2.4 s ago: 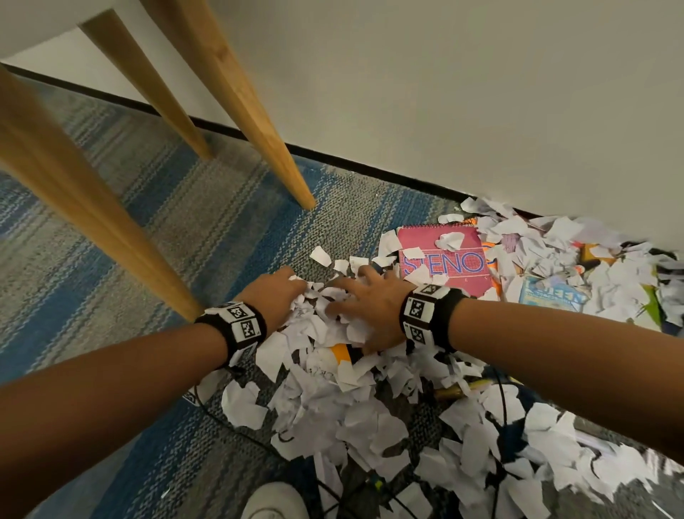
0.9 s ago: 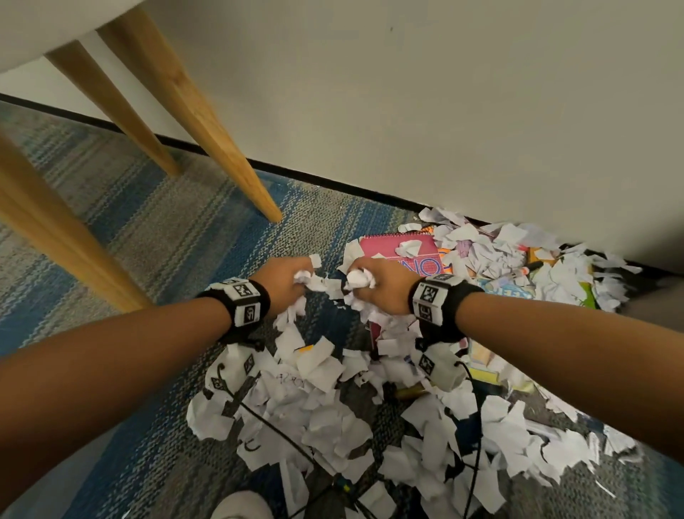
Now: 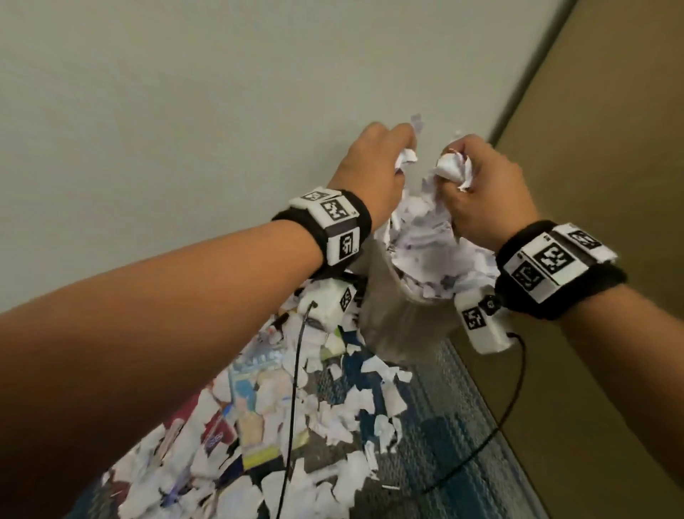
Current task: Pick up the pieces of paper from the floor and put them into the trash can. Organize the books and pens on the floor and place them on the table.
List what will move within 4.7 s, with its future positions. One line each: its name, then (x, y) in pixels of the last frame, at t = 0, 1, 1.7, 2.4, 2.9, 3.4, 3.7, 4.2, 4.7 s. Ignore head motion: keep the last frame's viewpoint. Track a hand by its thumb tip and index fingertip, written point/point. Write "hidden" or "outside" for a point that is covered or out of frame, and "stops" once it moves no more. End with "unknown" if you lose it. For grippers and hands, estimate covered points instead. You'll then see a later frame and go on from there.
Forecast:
magenta and orange steno pads: (192, 417) (192, 417) (192, 417) (192, 417) (192, 417) (192, 417) (192, 417) (163, 414) (175, 405)
left hand: (390, 168)/(407, 152) (440, 278)/(441, 249) (438, 207)/(452, 189) (412, 190)/(423, 194) (257, 288)/(260, 289) (194, 367)/(202, 350) (123, 390)/(111, 365) (104, 416)/(108, 403) (140, 387)/(124, 355)
right hand: (444, 180)/(441, 168) (455, 276)/(444, 256) (474, 215)/(460, 195) (512, 191)/(484, 191) (294, 296)/(295, 301) (271, 362)/(253, 331) (239, 343)/(243, 330) (203, 401)/(215, 393) (270, 410)/(268, 371)

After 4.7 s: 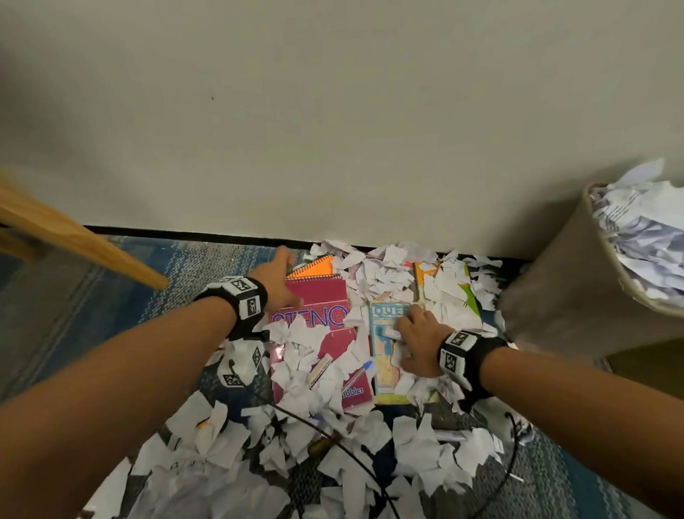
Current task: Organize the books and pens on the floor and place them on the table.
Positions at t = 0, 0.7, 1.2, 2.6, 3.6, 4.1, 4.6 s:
magenta and orange steno pads: (318, 326) (323, 266) (315, 265) (444, 256) (651, 480) (638, 493) (638, 493)
blue Queen notebook: (398, 353) (398, 353) (398, 353) (398, 353) (398, 353) (398, 353) (383, 375)
left hand: (302, 303)/(291, 272) (316, 238)/(305, 217) (303, 220)/(298, 206) (407, 188)/(413, 182) (389, 300)/(381, 303) (384, 327)/(365, 302) (347, 307)/(336, 312)
right hand: (401, 360)/(401, 323) (410, 350)/(411, 331) (361, 277)/(351, 267) (470, 282)/(464, 232) (664, 455)/(679, 447) (467, 353)/(485, 361) (384, 347)/(417, 317)

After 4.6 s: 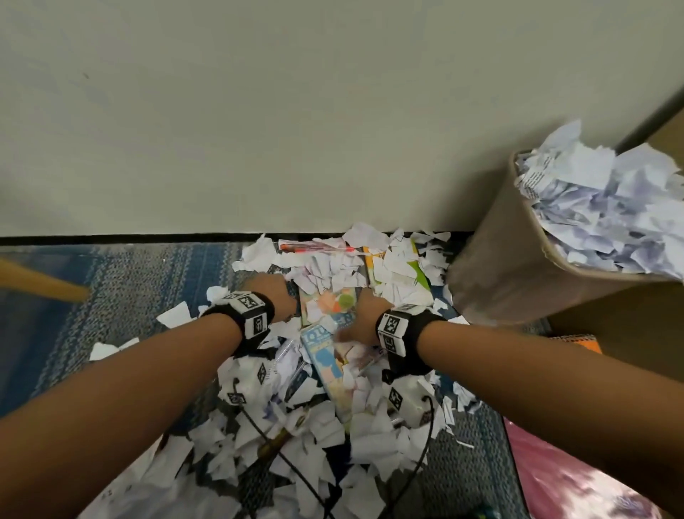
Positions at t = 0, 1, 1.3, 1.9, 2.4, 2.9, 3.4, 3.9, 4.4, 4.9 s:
blue Queen notebook: (333, 364) (330, 341) (316, 271) (292, 261) (293, 273) (280, 274) (259, 265) (260, 254) (405, 272) (541, 347)
pink illustrated notebook: (329, 306) (280, 256) (249, 253) (285, 224) (271, 235) (262, 236) (239, 226) (229, 215) hidden hidden
green and orange Tennis notebook: (398, 273) hidden hidden hidden (383, 280) (360, 295) (331, 289) (339, 263) (421, 347) (586, 414)
left hand: (291, 298)/(281, 305) (250, 276)/(255, 256) (234, 250)/(233, 237) (277, 260)/(269, 244) (277, 252)/(276, 248) (268, 254)/(263, 255) (245, 247)/(234, 249) (243, 238)/(232, 241) (384, 293)/(391, 324) (411, 328)/(411, 334)
right hand: (332, 335)/(366, 301) (340, 324)/(347, 315) (332, 247)/(333, 236) (356, 262)/(357, 259) (377, 298)/(404, 266) (348, 299)/(393, 282) (335, 301)/(350, 277) (350, 249)/(353, 242) (417, 340)/(406, 328) (583, 406)/(599, 389)

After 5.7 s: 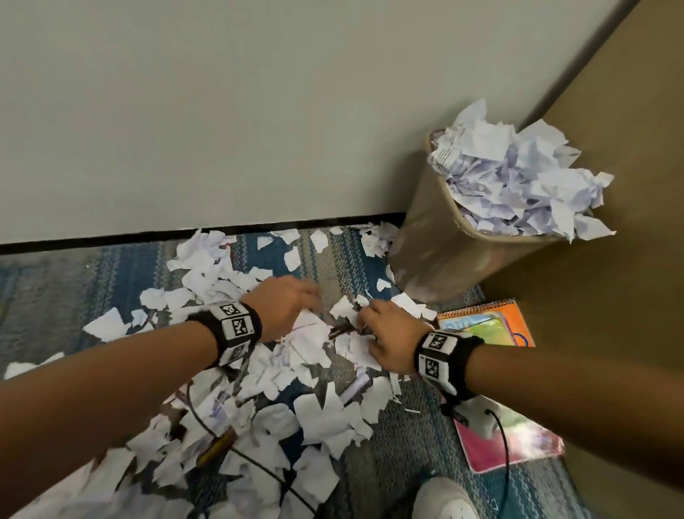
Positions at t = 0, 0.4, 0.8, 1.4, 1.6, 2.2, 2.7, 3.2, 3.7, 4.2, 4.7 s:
white and orange marker: (342, 330) (343, 350) (344, 371) (330, 340) (308, 286) (250, 243) (251, 325) (263, 333) (295, 287) (268, 270) (242, 252)
white marker with black cap: (355, 387) (355, 387) (352, 387) (304, 364) (270, 316) hidden hidden hidden hidden hidden hidden
gold marker: (216, 448) (216, 448) (215, 448) (251, 379) (221, 322) (217, 342) (214, 357) (165, 345) (238, 357) (270, 335) (147, 297)
blue ballpoint pen: (226, 389) (226, 389) (226, 389) (226, 389) (226, 389) (226, 389) (231, 378) (235, 369) (238, 361) (255, 351) (131, 303)
left hand: (295, 306)/(319, 313) (233, 324)/(243, 305) (247, 426)/(210, 406) (226, 388)/(223, 385) (218, 313)/(216, 306) (221, 297)/(220, 314) (211, 385)/(196, 375) (165, 369)/(148, 363) (227, 366)/(222, 366) (247, 349)/(251, 334) (181, 304)/(144, 314)
right hand: (371, 343)/(362, 325) (330, 336)/(319, 320) (356, 382)/(349, 366) (328, 355)/(329, 347) (303, 310)/(305, 306) (227, 276)/(225, 279) (240, 343)/(246, 345) (261, 351)/(270, 347) (280, 304)/(296, 296) (272, 277)/(276, 268) (236, 260)/(225, 244)

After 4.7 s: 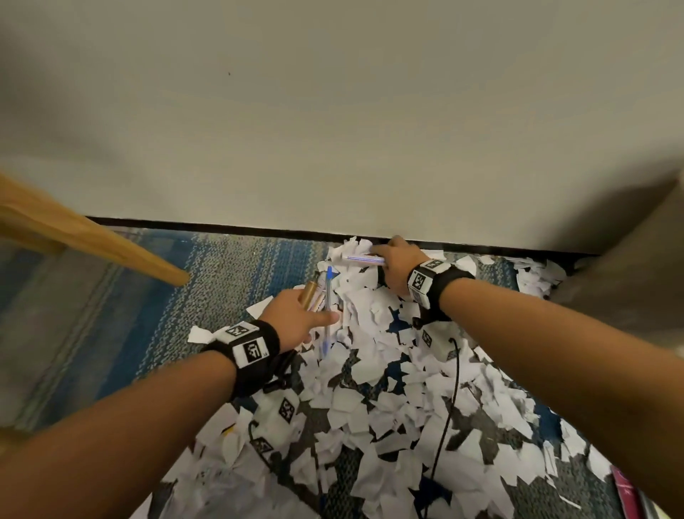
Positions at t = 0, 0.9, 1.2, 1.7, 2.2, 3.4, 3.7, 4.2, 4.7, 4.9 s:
white and orange marker: (366, 260) (441, 292) (481, 293) outside outside outside outside outside stops
white marker with black cap: hidden hidden hidden (534, 405) hidden hidden outside outside outside outside
gold marker: (308, 295) (326, 286) (385, 293) (581, 343) outside outside outside outside stops
blue ballpoint pen: (327, 310) (337, 305) (391, 290) (555, 329) outside outside outside outside outside outside
red ballpoint pen: hidden (418, 283) (445, 303) hidden hidden outside outside outside stops
left hand: (339, 311)/(310, 314) (350, 294)/(338, 302) (405, 277)/(399, 283) (536, 310)/(540, 340) (589, 461)/(613, 447) (599, 456)/(626, 413) (610, 467)/(630, 416) (597, 463)/(606, 413) (538, 452)/(558, 425) (523, 439)/(542, 413)
right hand: (381, 273)/(370, 255) (432, 296)/(442, 296) (434, 312)/(422, 300) (511, 377)/(511, 361) outside outside outside (683, 501)/outside outside outside

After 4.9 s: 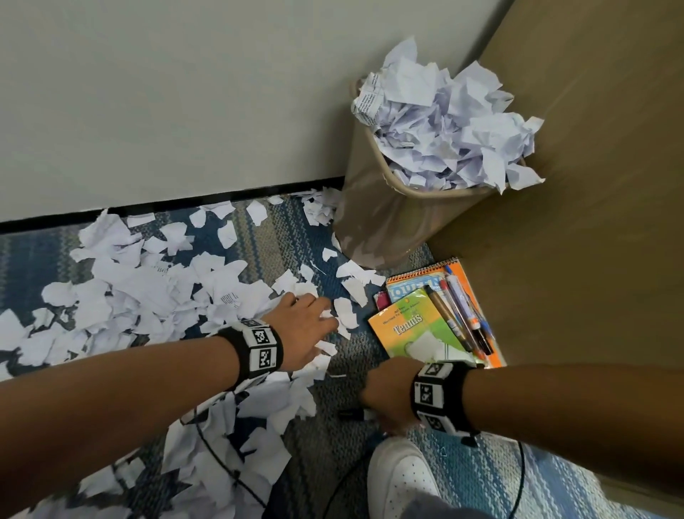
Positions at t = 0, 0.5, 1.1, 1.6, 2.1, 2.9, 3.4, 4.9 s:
white marker with black cap: (358, 414) (477, 319) hidden hidden hidden hidden hidden hidden
pile of torn white paper: (182, 326) (188, 324) (219, 348) (200, 339) (188, 343) (204, 334) (196, 342) (170, 382)
left hand: (320, 347)/(333, 319) (326, 336)/(338, 311) (245, 285)/(246, 267) (55, 279)/(11, 255) (182, 284)/(196, 254) (180, 271)/(172, 240) (144, 262)/(133, 234) (59, 362)/(8, 354)
right hand: (386, 417)/(393, 404) (455, 307)/(475, 299) (305, 295)/(304, 258) (277, 198)/(320, 182) (187, 317)/(187, 292) (228, 262)/(254, 228) (180, 256)/(188, 222) (235, 315)/(266, 272)

